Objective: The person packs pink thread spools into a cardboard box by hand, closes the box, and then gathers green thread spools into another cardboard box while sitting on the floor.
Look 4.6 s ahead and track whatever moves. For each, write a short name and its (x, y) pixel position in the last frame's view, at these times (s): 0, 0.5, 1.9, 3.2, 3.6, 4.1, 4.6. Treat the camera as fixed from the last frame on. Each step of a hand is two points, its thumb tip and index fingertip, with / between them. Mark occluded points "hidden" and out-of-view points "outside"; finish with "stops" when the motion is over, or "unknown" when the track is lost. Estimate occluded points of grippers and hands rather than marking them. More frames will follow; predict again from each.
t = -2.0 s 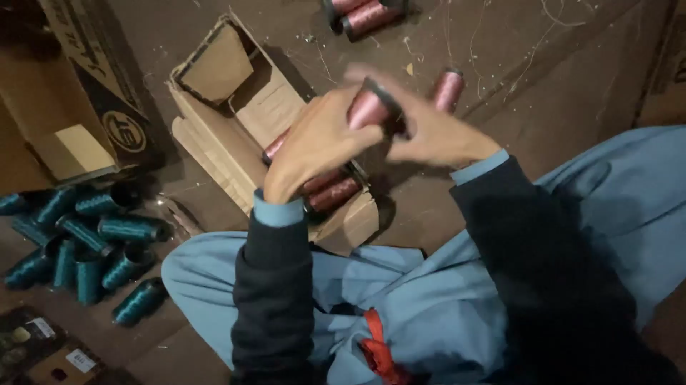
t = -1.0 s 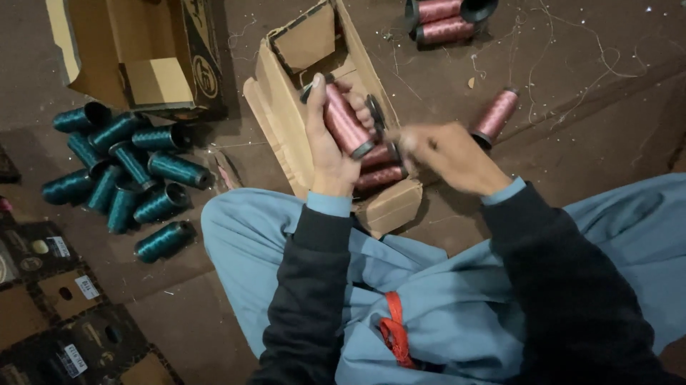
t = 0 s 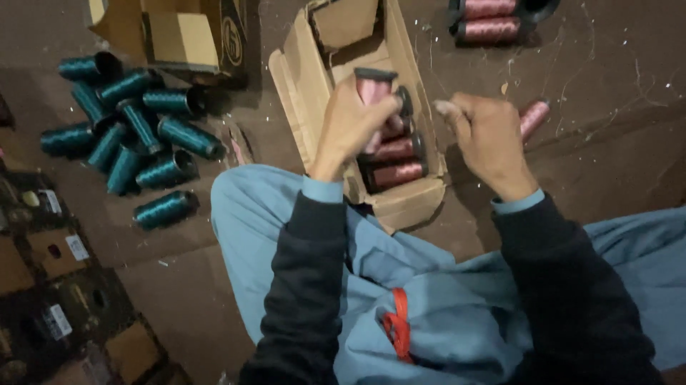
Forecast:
pink thread spool: (374, 102) (366, 72) (377, 65) (381, 91) stops
pink thread spool: (532, 119) (532, 119) (532, 119) (519, 96) (497, 73) (496, 91) (463, 95)
left hand: (405, 116)/(387, 100) (373, 53)/(369, 52) (376, 70)/(359, 51) (514, 117)/(505, 90) (493, 96)/(483, 68) (500, 68)/(500, 68) (483, 105)/(465, 90)
right hand: (442, 103)/(457, 128) (442, 101)/(452, 106) (446, 96)/(447, 88) (471, 167)/(477, 165) (530, 91)/(545, 34) (563, 66)/(516, 82) (513, 66)/(506, 59)

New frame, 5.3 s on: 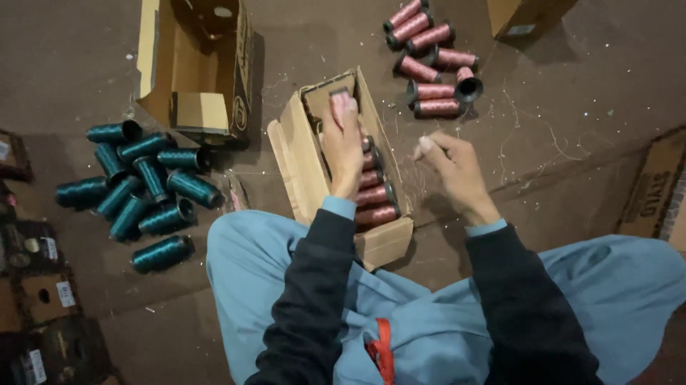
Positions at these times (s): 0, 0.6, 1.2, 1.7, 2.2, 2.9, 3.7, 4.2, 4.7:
pink thread spool: (342, 110) (330, 94) (335, 108) (344, 121) (327, 99) (348, 111) (344, 110) (342, 105) (343, 103)
left hand: (359, 100)/(343, 101) (343, 89)/(339, 94) (334, 91)/(333, 91) (338, 103)/(330, 100) (345, 94)/(319, 84) (350, 108)/(331, 104) (341, 114)/(332, 107) (332, 93)/(313, 97) (314, 90)/(315, 96)
right hand: (420, 140)/(411, 154) (485, 145)/(502, 131) (434, 115)/(413, 136) (414, 118)/(405, 141) (416, 138)/(411, 127) (370, 125)/(373, 116) (378, 132)/(374, 126) (367, 134)/(375, 130) (376, 144)/(377, 135)

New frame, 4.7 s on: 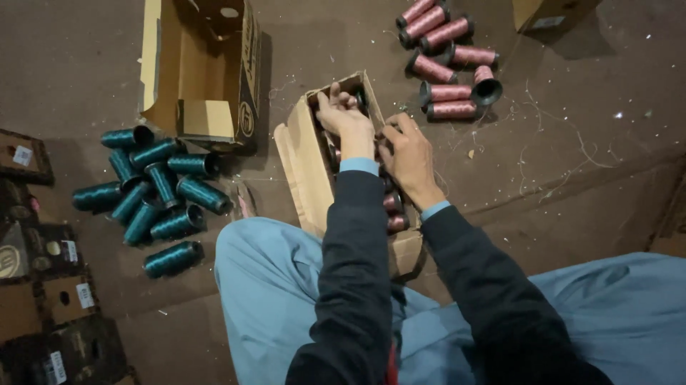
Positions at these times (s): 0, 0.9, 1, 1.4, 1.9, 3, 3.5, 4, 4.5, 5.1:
pink thread spool: (353, 102) (353, 102) (353, 102) (353, 102) (361, 123) (350, 135) stops
pink thread spool: (416, 11) (416, 11) (416, 11) (416, 11) (416, 11) (416, 11) (433, 9) (446, 7) (466, 71) (465, 111)
pink thread spool: (424, 24) (424, 24) (424, 24) (424, 24) (424, 24) (424, 24) (434, 16) (447, 33) (462, 95) (467, 128)
pink thread spool: (446, 33) (446, 33) (446, 33) (446, 33) (446, 33) (446, 33) (446, 33) (458, 44) (473, 105) (483, 151)
pink thread spool: (431, 68) (431, 68) (431, 68) (431, 68) (431, 68) (431, 68) (431, 68) (424, 74) (430, 134) (426, 150)
pink thread spool: (473, 56) (473, 56) (473, 56) (473, 56) (473, 56) (473, 56) (473, 56) (490, 62) (499, 118) (499, 118)
pink thread spool: (446, 93) (446, 93) (446, 93) (446, 93) (446, 93) (446, 93) (437, 97) (429, 101) hidden hidden
left hand: (320, 91)/(322, 97) (300, 74)/(312, 63) (321, 72)/(315, 59) (319, 90)/(333, 71) (354, 124)/(359, 120) (397, 110)/(396, 108) (421, 9)/(425, 3) (448, 39)/(441, 5) (462, 102)/(459, 70) (456, 128)/(466, 104)
right hand: (382, 148)/(383, 139) (385, 141)/(380, 134) (381, 139)/(377, 135) (385, 138)/(377, 133) (382, 141)/(374, 137) (403, 148)/(405, 141) (433, 77)/(424, 53) (430, 89)/(435, 70) (431, 151)/(443, 133) (444, 185)/(446, 154)

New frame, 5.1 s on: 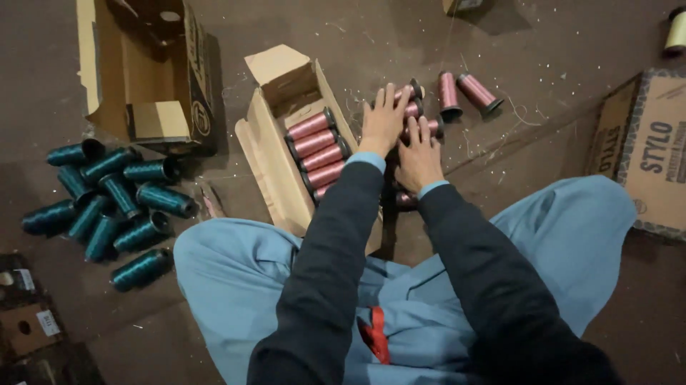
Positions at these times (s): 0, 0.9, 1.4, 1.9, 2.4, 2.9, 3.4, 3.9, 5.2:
pink thread spool: (405, 94) (397, 95) (341, 107) (351, 138) (283, 121) (261, 100) (289, 110) (281, 116) (281, 116)
pink thread spool: (411, 110) (366, 91) (366, 91) (366, 91) (366, 91) (366, 91) (366, 91) (375, 84) (288, 114)
pink thread spool: (427, 129) (401, 147) (386, 149) stops
pink thread spool: (372, 131) (365, 160) stops
left hand: (401, 112)/(407, 88) (394, 109)/(383, 98) (354, 103)/(351, 102) (374, 126)/(375, 132) (306, 105)/(294, 110) (290, 106)/(259, 89) (283, 116)/(288, 107) (373, 93)/(377, 82) (304, 106)/(299, 104)
right hand: (398, 167)/(396, 138) (400, 145)/(407, 118) (405, 160)/(408, 159) (399, 142)/(387, 147) (381, 150)/(391, 174) (378, 144)/(383, 137) (374, 149)/(375, 148) (376, 152)/(383, 152) (384, 116)/(381, 141)

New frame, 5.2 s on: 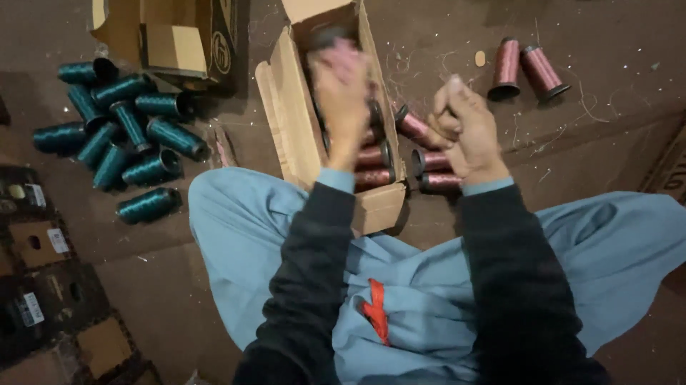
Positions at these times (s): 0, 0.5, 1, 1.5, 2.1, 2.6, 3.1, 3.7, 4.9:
pink thread spool: (340, 59) (343, 71) (382, 103) (375, 173) (377, 173) (390, 187) stops
pink thread spool: (419, 129) (419, 129) (419, 129) (419, 129) (409, 123) (439, 94) (421, 98) (390, 92) (384, 141)
left hand: (359, 52)/(352, 49) (369, 64)/(363, 57) (391, 106)/(372, 99) (375, 176)/(367, 162) (368, 188)/(374, 158) (440, 96)/(425, 61) (412, 121)/(408, 87) (404, 99)/(388, 89) (365, 138)/(378, 125)
right hand: (453, 80)/(443, 110) (394, 145)/(393, 163) (386, 106)/(397, 133) (422, 75)/(439, 39) (410, 138)/(423, 118) (409, 118)/(427, 82) (458, 69)/(439, 95) (411, 88)/(405, 96) (423, 85)/(449, 27)

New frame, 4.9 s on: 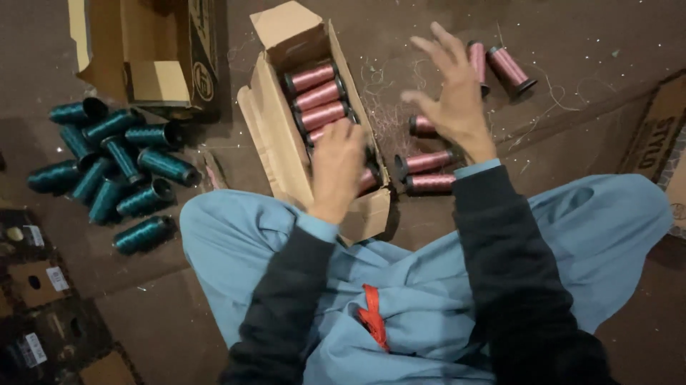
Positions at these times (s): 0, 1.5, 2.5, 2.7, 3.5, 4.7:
pink thread spool: (426, 125) (337, 88) (335, 115) (346, 133) (332, 143) (332, 143)
pink thread spool: (362, 150) (346, 164) stops
pink thread spool: (424, 163) (424, 163) (424, 163) (424, 163) (436, 163) (403, 113)
left hand: (348, 149)/(359, 135) (310, 69)/(320, 63) (354, 129)/(331, 106) (355, 145)/(341, 127) (421, 160)/(428, 151) (393, 93)/(412, 100)
right hand: (396, 94)/(413, 39) (467, 66)/(454, 80) (399, 110)/(403, 106) (399, 98)/(407, 103) (423, 107)/(418, 87) (485, 78)/(464, 87)

